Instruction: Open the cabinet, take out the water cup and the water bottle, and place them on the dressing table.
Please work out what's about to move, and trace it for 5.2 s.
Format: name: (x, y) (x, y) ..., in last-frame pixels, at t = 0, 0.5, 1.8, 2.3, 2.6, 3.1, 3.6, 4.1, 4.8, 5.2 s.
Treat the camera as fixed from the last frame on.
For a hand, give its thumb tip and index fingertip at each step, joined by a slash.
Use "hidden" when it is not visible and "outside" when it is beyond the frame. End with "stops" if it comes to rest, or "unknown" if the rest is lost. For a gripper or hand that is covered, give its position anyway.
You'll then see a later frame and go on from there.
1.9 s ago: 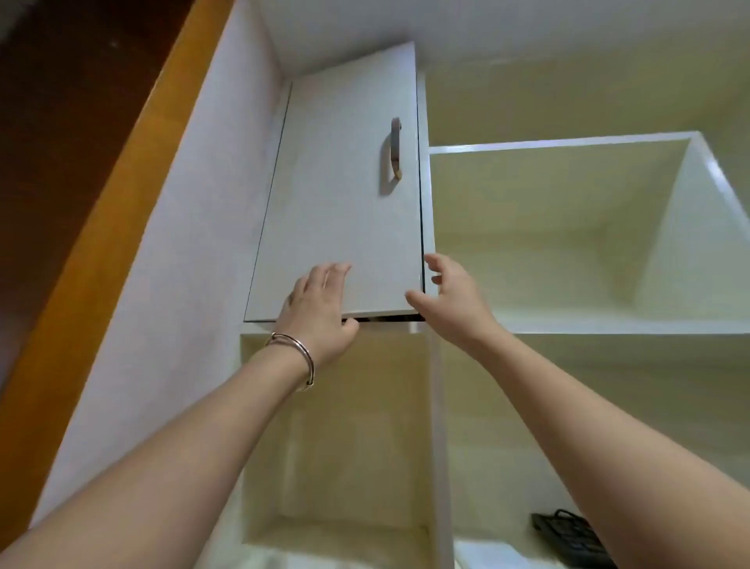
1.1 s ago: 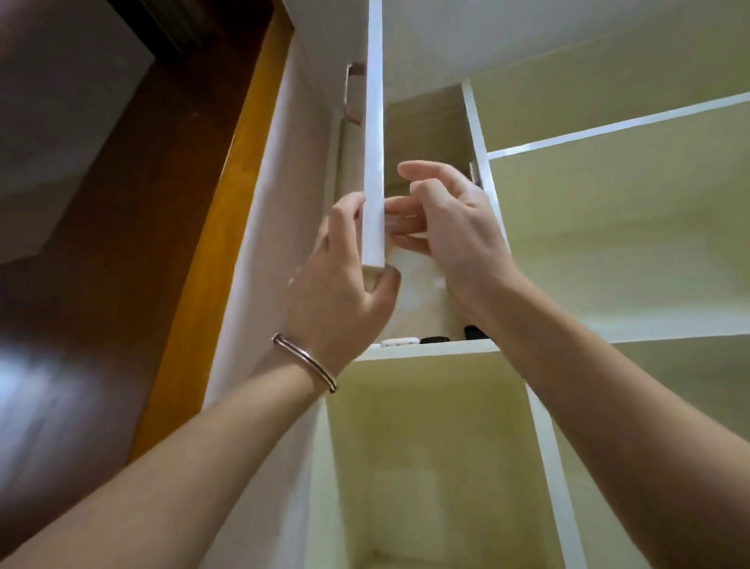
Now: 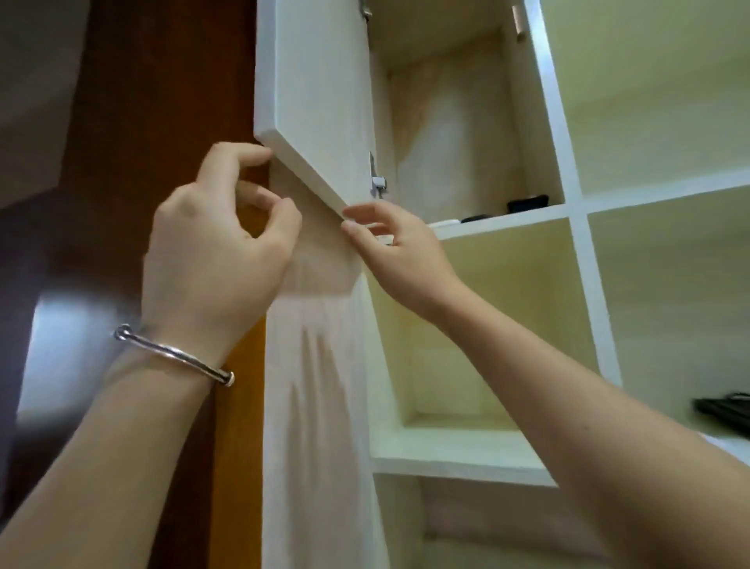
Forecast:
left hand: (292, 186)/(277, 135) outside unknown

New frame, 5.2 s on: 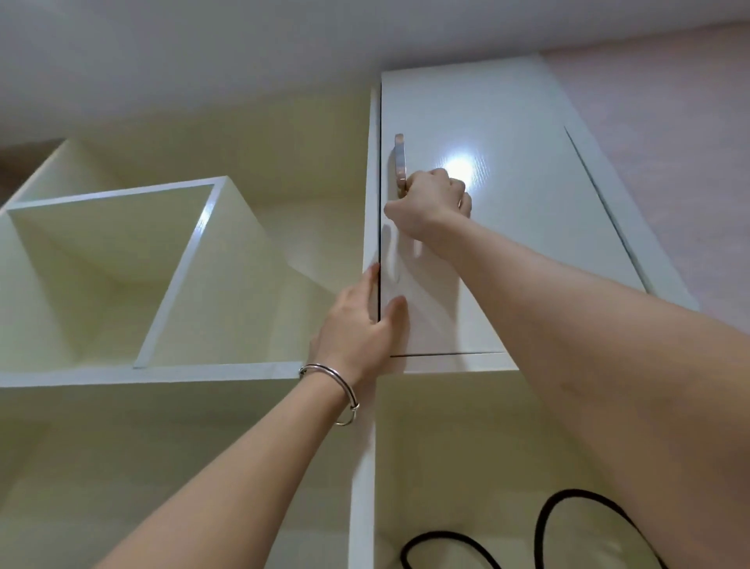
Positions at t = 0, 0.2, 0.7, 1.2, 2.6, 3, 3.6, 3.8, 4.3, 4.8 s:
white cabinet door with metal handle: (492, 205) (494, 175) (603, 55) outside (748, 94) (748, 94) (748, 94) (748, 94) hidden hidden
blue cartoon character water cup: hidden hidden hidden (464, 294) (464, 294) (450, 296) (439, 235) (420, 190) hidden hidden
clear plastic water bottle: hidden hidden hidden (627, 189) (627, 189) (534, 283) (526, 268) (515, 241) hidden hidden
left hand: (407, 289)/(381, 250) (409, 273)/(388, 238) (417, 203)/(435, 166) outside (468, 319)/(436, 292) (490, 306)/(413, 282) (488, 238)/(411, 206) (489, 184)/(406, 159) unknown
right hand: (404, 203)/(399, 201) (404, 181)/(394, 190) (512, 324)/(513, 213) outside (610, 352)/(602, 331) (502, 289)/(528, 234) (496, 294)/(541, 243) (485, 248)/(534, 195) unknown

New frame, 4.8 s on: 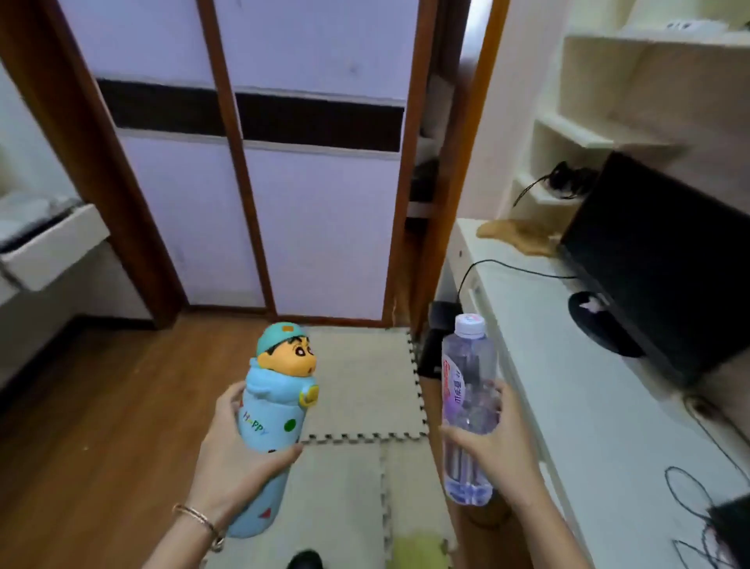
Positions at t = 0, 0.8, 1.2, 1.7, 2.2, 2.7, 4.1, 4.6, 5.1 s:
blue cartoon character water cup: (273, 422) outside outside outside outside outside outside outside outside
clear plastic water bottle: (469, 411) (128, 376) (123, 327) outside outside outside outside outside outside
left hand: (304, 445)/(259, 385) outside outside outside outside outside outside outside outside
right hand: (438, 431)/(472, 376) (123, 409)/(137, 365) (119, 348)/(130, 319) outside outside outside outside outside outside

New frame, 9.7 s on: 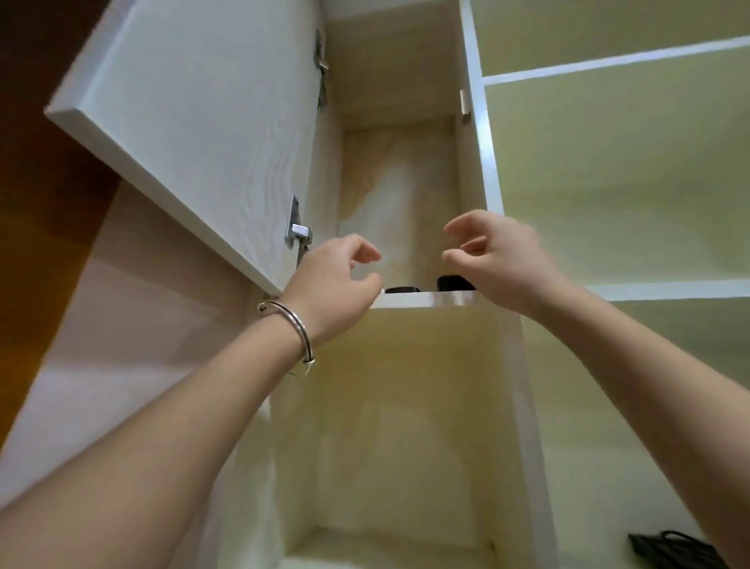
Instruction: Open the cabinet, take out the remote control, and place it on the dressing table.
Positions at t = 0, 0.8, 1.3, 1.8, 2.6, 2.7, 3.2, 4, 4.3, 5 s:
small slim black remote control: (402, 290) (397, 286) (368, 284) (373, 276) hidden hidden hidden hidden hidden hidden
long black remote control with buttons: (455, 283) (462, 276) (471, 273) (446, 270) hidden hidden hidden hidden hidden hidden
left hand: (378, 269)/(386, 251) (405, 257)/(380, 279) (373, 283)/(357, 282) (360, 294)/(348, 304) unknown
right hand: (444, 247)/(436, 228) (435, 263)/(453, 274) (457, 279)/(462, 287) (462, 279)/(459, 281) unknown

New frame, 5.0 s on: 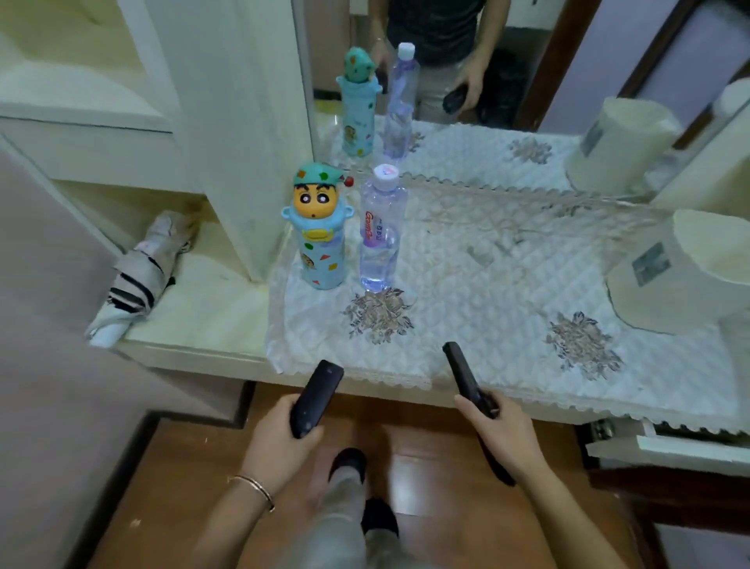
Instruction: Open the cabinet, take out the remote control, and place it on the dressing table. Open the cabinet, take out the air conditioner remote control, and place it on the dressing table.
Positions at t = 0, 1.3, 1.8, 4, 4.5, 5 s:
small slim black remote control: (314, 401) (417, 289) (412, 291) hidden hidden hidden
long black remote control with buttons: (478, 408) (471, 294) (456, 295) hidden hidden hidden
left hand: (321, 427)/(312, 406) (430, 298)/(405, 295) (423, 290)/(400, 288) unknown
right hand: (454, 399)/(466, 392) (457, 291)/(477, 274) (441, 289)/(461, 275) unknown

